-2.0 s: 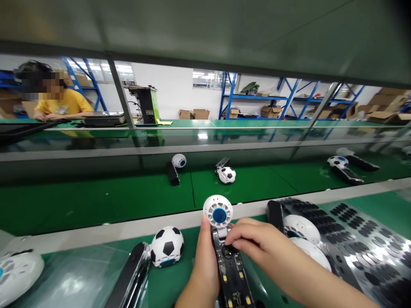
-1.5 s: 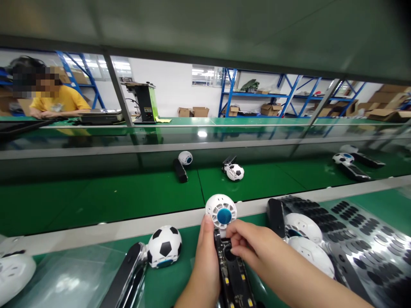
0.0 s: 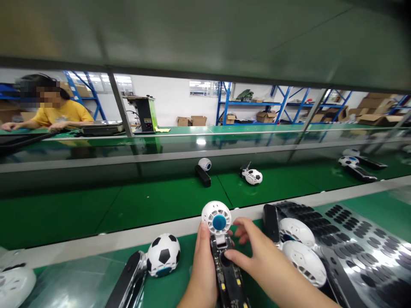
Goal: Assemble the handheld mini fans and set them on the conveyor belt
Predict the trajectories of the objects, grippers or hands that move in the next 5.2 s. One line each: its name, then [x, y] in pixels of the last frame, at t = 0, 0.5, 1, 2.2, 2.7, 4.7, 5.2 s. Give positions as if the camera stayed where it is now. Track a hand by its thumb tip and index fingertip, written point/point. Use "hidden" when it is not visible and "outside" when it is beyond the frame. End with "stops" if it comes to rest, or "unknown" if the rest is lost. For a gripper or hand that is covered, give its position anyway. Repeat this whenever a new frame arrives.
white mini fan with black handle: [223, 252] [240, 233] hidden [188, 172] stops
soccer-pattern mini fan: [252, 175] [252, 175] [262, 165] [217, 241] [226, 245] hidden [27, 303]
white mini fan with black handle: [204, 171] [204, 171] [204, 171] [204, 171] [204, 171] [246, 191] [217, 276]
left hand: [204, 221]/[220, 218] [221, 227]/[208, 207] unknown
right hand: [232, 252]/[228, 229] [256, 197]/[252, 196] [262, 164]/[261, 161] [252, 264]/[243, 262] [247, 244]/[245, 254] [274, 211]/[275, 178] unknown

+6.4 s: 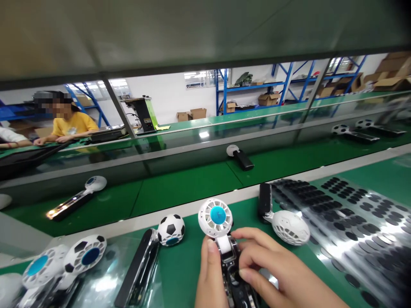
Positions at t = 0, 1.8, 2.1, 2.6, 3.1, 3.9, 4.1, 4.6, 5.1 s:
white mini fan with black handle: [226, 252] [222, 248] [224, 247] [219, 244] [240, 198] [258, 157] stops
white mini fan with black handle: [281, 219] [281, 219] [281, 219] [281, 219] [276, 216] [270, 215] [220, 204] [197, 202] [205, 205]
left hand: [208, 237]/[215, 228] [205, 236]/[207, 224] [207, 237]/[209, 225] unknown
right hand: [247, 270]/[244, 284] [233, 258]/[225, 220] [229, 274]/[223, 219] [248, 241]/[227, 221] [288, 234]/[273, 207] [281, 173]/[261, 183] [257, 203]/[247, 199] [235, 233]/[225, 235] [237, 225]/[227, 225]

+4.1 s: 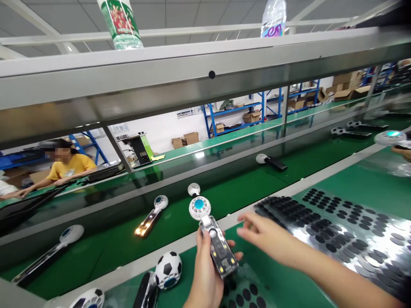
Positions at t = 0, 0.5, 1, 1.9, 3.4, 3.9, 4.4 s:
white mini fan with black handle: [212, 235] [193, 235] [200, 236] [204, 235] [204, 229] [183, 214] [168, 205]
white mini fan with LED handle: [152, 216] [152, 216] [152, 216] [152, 216] [152, 216] [152, 216] [219, 182]
left hand: [211, 231]/[214, 227] [189, 232]/[200, 230] [192, 232]/[201, 231] [198, 231]/[200, 225] [204, 231]/[203, 224] unknown
right hand: [243, 229]/[236, 225] [232, 264]/[224, 268] [234, 254]/[226, 256] [211, 234]/[210, 239] [212, 248]/[207, 221] unknown

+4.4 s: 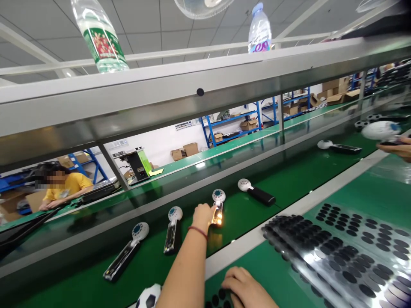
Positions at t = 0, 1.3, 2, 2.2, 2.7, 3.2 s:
white mini fan with LED handle: [218, 208] [169, 293] [182, 284] [187, 280] [192, 277] [192, 277]
left hand: [212, 208]/[208, 206] [184, 282]/[201, 283] [198, 284]/[203, 270] stops

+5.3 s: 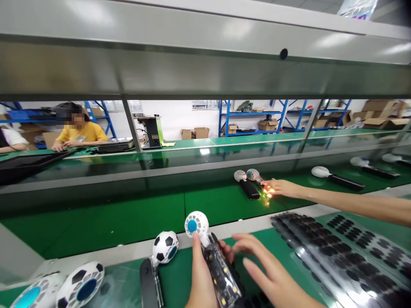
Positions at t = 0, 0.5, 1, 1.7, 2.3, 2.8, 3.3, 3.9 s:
white mini fan with LED handle: hidden [209, 257] [216, 258] [217, 258] [216, 257] [216, 257] [217, 257] [214, 189]
right hand: [240, 268]/[228, 259] [239, 268]/[228, 265] [226, 254]/[224, 260] [223, 255]/[221, 261] [224, 254]/[221, 261] [223, 254]/[219, 260] [219, 264]/[213, 240] [215, 180]/[215, 178]

